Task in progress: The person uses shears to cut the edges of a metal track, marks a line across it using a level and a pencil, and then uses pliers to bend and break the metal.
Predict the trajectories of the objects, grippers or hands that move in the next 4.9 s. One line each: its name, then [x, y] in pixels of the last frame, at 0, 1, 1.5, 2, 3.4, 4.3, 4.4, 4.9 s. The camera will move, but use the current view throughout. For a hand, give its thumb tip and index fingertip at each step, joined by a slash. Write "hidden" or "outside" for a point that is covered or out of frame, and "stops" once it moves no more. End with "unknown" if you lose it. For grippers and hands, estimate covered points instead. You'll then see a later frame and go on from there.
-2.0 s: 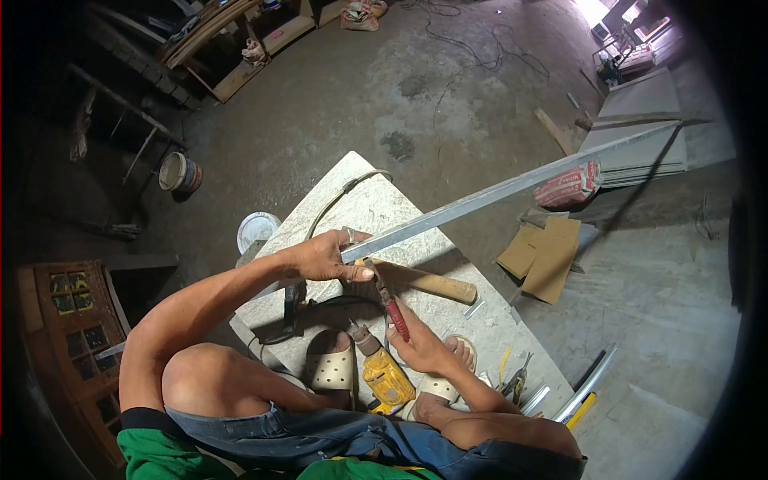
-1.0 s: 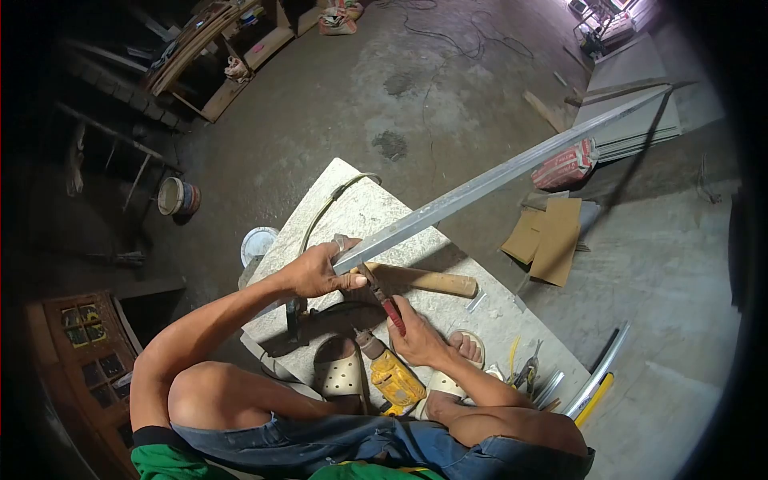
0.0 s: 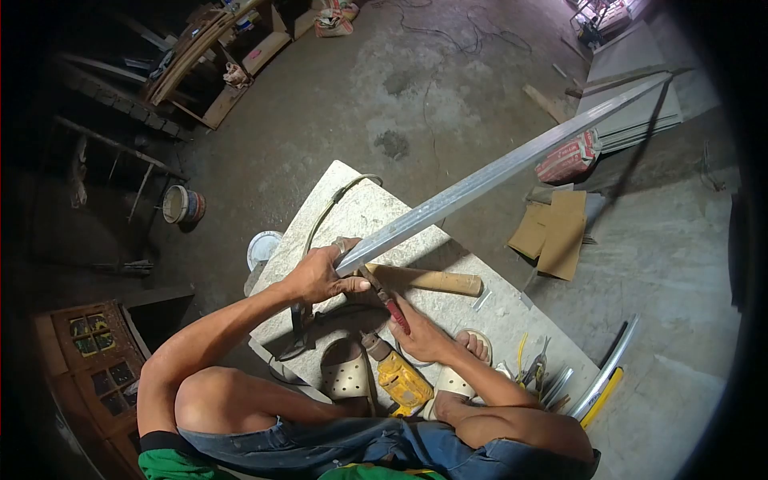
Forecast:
red-handled pliers: [385, 298] [383, 298] [383, 298] [383, 298] [389, 303] [395, 320] stops
left hand: [368, 288]/[358, 241] [365, 289]/[351, 243] [368, 304]/[355, 269] [342, 272]/[346, 250] [350, 277]/[349, 282] [346, 271]/[349, 273] [346, 271]/[348, 272] [349, 278]/[351, 276]
right hand: [393, 320]/[399, 292] [392, 320]/[397, 305] [391, 321]/[390, 291] [393, 327]/[397, 301] [394, 340]/[392, 317] [401, 342]/[384, 341] [403, 341]/[386, 341] [401, 346]/[382, 334]

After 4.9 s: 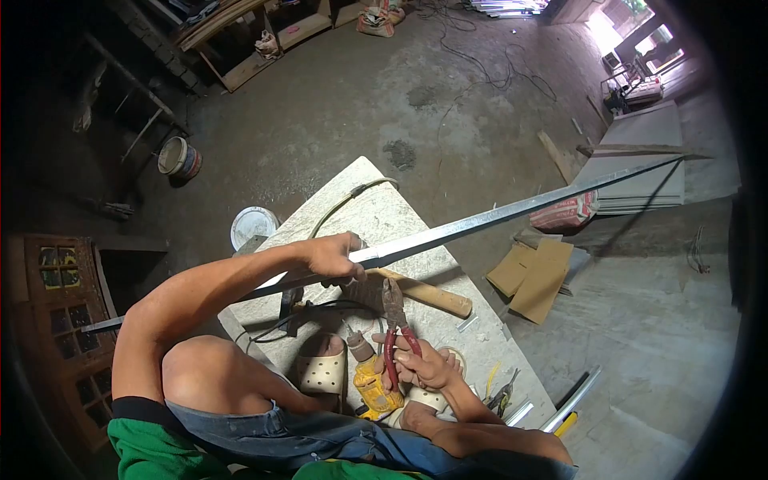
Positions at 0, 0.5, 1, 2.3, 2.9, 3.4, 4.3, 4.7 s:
red-handled pliers: [396, 325] [397, 314] [391, 306] [386, 308] [389, 305] [387, 303] [384, 300] [385, 297]
left hand: [361, 275]/[361, 273] [365, 274]/[365, 266] [363, 274]/[368, 262] [361, 270]/[368, 256] [364, 271]/[370, 252] [365, 269]/[369, 247] stops
right hand: [401, 351]/[378, 337] [395, 344]/[390, 325] [392, 336]/[400, 305] [383, 336]/[378, 320] [388, 331]/[395, 304] [380, 330]/[389, 328] [385, 325]/[388, 307] [386, 320]/[393, 314]

